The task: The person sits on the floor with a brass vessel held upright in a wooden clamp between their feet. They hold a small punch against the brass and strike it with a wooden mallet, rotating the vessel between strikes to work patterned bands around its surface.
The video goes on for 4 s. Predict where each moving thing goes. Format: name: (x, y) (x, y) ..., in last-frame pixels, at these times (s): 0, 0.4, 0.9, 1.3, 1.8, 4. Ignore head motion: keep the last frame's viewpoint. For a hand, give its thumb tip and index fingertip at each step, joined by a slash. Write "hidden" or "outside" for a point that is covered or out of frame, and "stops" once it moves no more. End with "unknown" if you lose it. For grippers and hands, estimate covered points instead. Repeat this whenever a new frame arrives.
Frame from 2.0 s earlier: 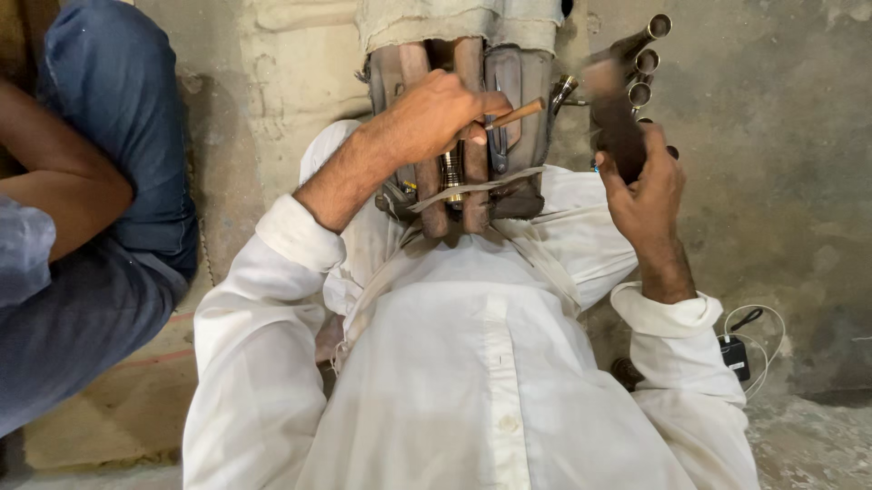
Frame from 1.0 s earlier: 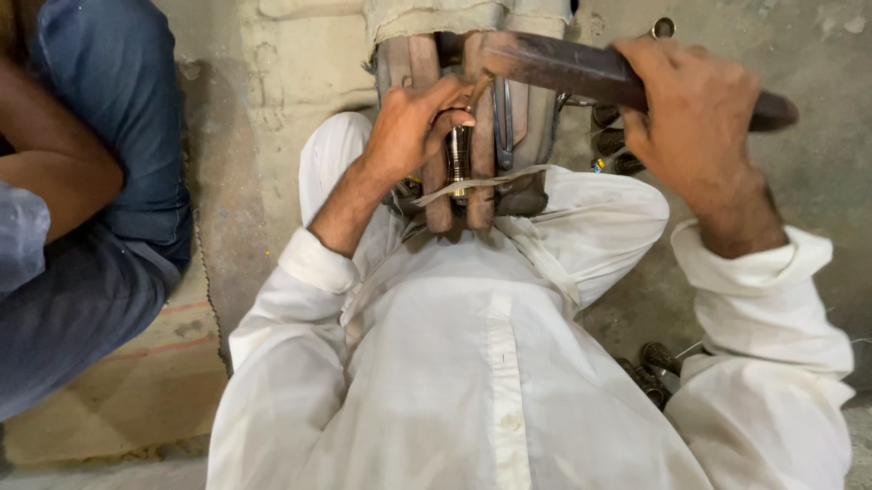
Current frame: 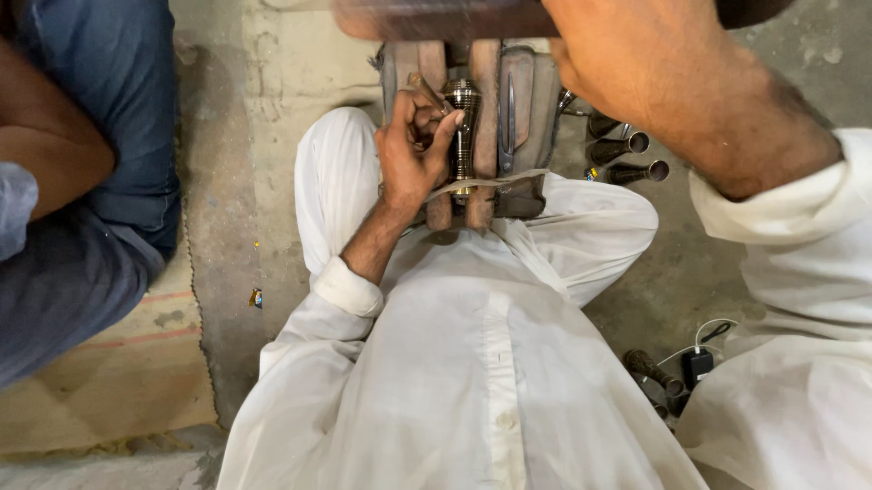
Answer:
dark wooden mallet: (606, 25) (612, 32) (604, 40) (638, 34) (651, 76) (548, 14)
small wooden-handled punch: (432, 95) (434, 91) (434, 91) (443, 90) (475, 84) (436, 86)
left hand: (457, 112)/(433, 110) (454, 107)/(434, 103) (458, 111)/(439, 102) (455, 110)/(440, 88) (472, 108)/(469, 73) (462, 98)/(440, 89)

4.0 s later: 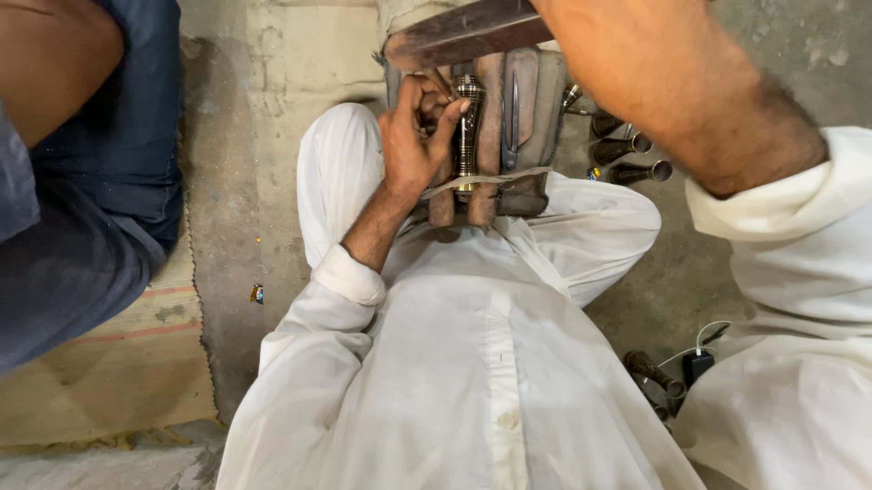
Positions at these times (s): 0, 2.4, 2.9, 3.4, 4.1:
dark wooden mallet: (552, 14) hidden hidden hidden (648, 112)
small wooden-handled punch: (439, 84) (436, 85) (432, 86) (417, 79) (500, 120)
left hand: (465, 97)/(443, 87) (467, 95)/(444, 88) (465, 97)/(443, 82) (453, 98)/(438, 76) (482, 132)/(498, 112)

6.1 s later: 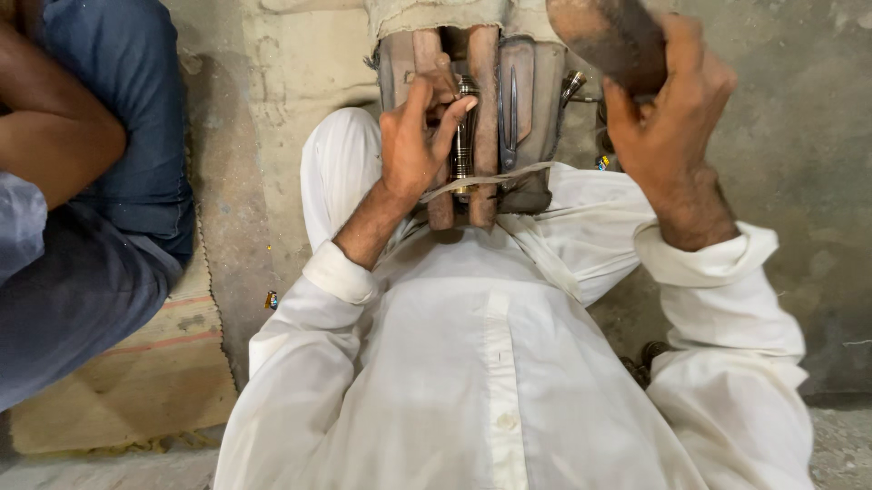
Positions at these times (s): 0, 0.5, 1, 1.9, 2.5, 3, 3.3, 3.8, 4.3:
dark wooden mallet: (631, 48) (642, 61) (647, 64) (613, 117) (649, 136) (562, 196) (563, 189) (571, 204) (578, 194)
small wooden-handled punch: (448, 76) (481, 80) (498, 82) (520, 101) (431, 75) hidden hidden hidden (355, 126)
left hand: (469, 101)/(447, 91) (483, 102)/(473, 69) (495, 109)/(492, 72) (503, 125)/(515, 93) (454, 81)/(458, 57) (408, 124)/(403, 118) (431, 111)/(423, 112) (435, 144)/(434, 133) (363, 116)/(365, 95)
right hand: (618, 80)/(628, 36) (633, 79)/(626, 38) (645, 95)/(649, 51) (613, 147)/(639, 122) (596, 153)/(616, 137) (527, 181)/(536, 174) (525, 169)/(532, 175) (532, 191)/(542, 195) (552, 173)/(547, 175)

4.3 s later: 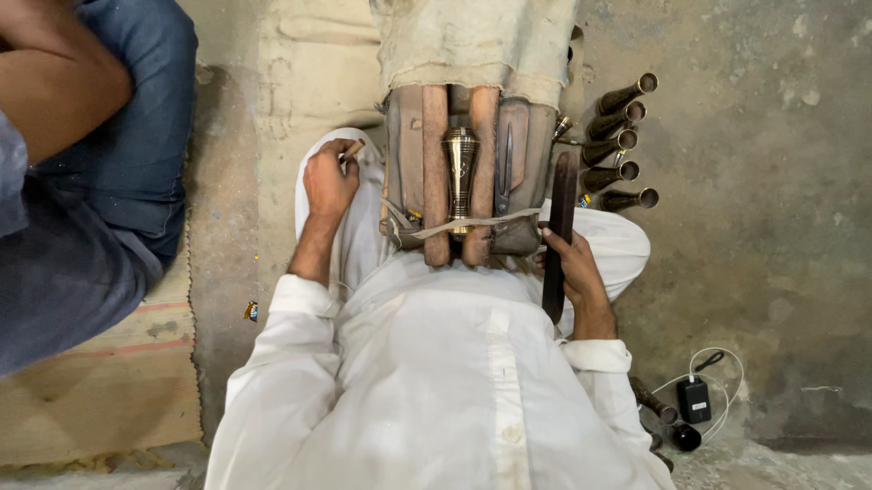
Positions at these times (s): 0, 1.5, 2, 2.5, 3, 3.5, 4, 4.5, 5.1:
dark wooden mallet: (559, 237) (553, 230) (480, 109) (476, 108) (561, 115) (632, 100) (651, 127) (657, 85) (615, 49)
small wooden-handled punch: (349, 154) (376, 125) (402, 137) (414, 117) (445, 118) (492, 122) (500, 135) (478, 111) (461, 112)
left hand: (357, 145)/(362, 126) (396, 147)/(391, 131) (420, 159)/(412, 134) (437, 145)/(429, 120) (468, 144)/(450, 129) (493, 148)/(484, 117) (496, 156)/(496, 128) (481, 139)/(469, 116) (480, 136)/(460, 118)
right hand: (536, 215)/(531, 217) (538, 205)/(529, 208) (461, 147)/(479, 120) (464, 141)/(485, 124) (562, 138)/(576, 107) (634, 129)/(632, 86) (646, 143)/(653, 107) (652, 116)/(657, 82) (616, 79)/(627, 49)

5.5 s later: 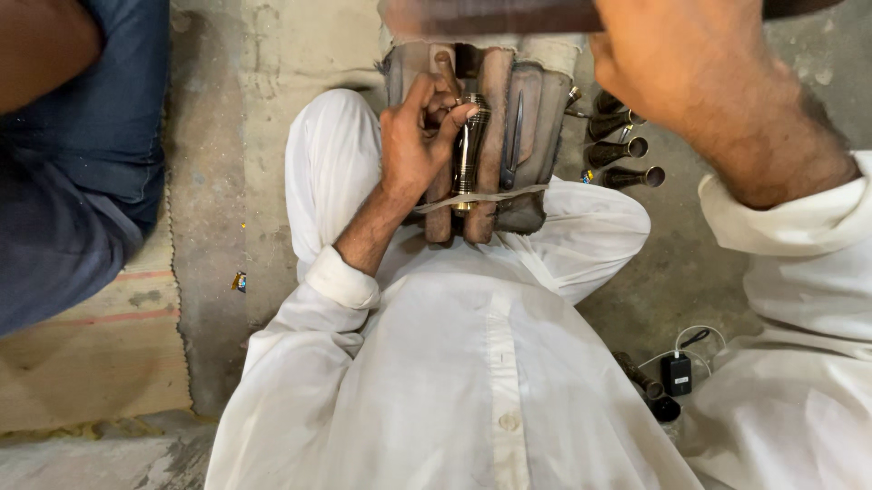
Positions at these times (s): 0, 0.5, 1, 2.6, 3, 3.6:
dark wooden mallet: (617, 21) (613, 30) (668, 69) hidden hidden (583, 7)
small wooden-handled punch: (450, 79) (440, 77) (493, 91) (436, 79) (435, 81) (456, 78)
left hand: (471, 104)/(451, 92) (467, 98)/(452, 85) (485, 115)/(490, 84) (468, 95)/(450, 78) (467, 98)/(448, 91) (481, 103)/(467, 86)

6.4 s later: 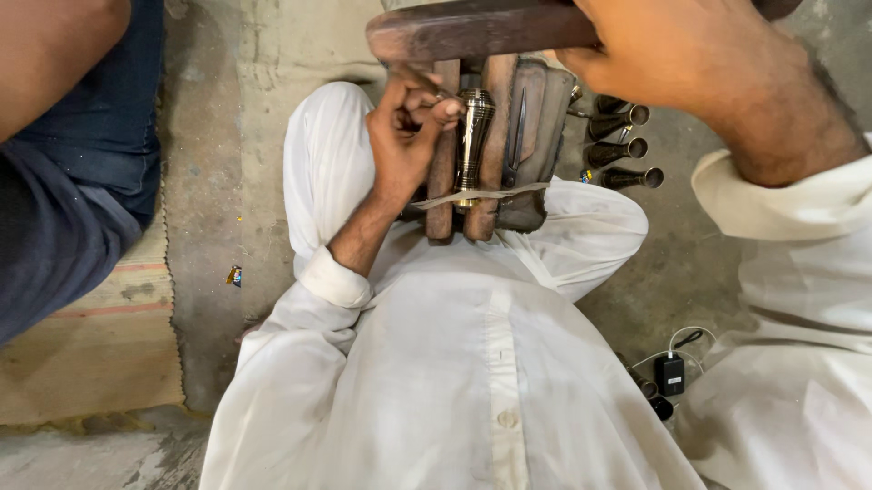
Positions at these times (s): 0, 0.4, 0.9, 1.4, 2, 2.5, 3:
dark wooden mallet: (579, 22) (631, 36) (645, 40) (638, 66) (642, 89) (625, 105) (604, 131)
small wooden-handled punch: (431, 86) (456, 85) (450, 80) (461, 75) (487, 90) (501, 90) (504, 105)
left hand: (452, 96)/(438, 83) (472, 108)/(453, 100) (474, 105)/(448, 100) (472, 104)/(455, 85) (483, 112)/(477, 83) (488, 115)/(491, 80) (483, 130)/(496, 94)
right hand: (565, 57)/(562, 1) (631, 67)/(628, 30) (645, 71)/(634, 36) (632, 89)/(633, 54) (639, 108)/(645, 76) (613, 124)/(636, 99) (592, 150)/(613, 129)

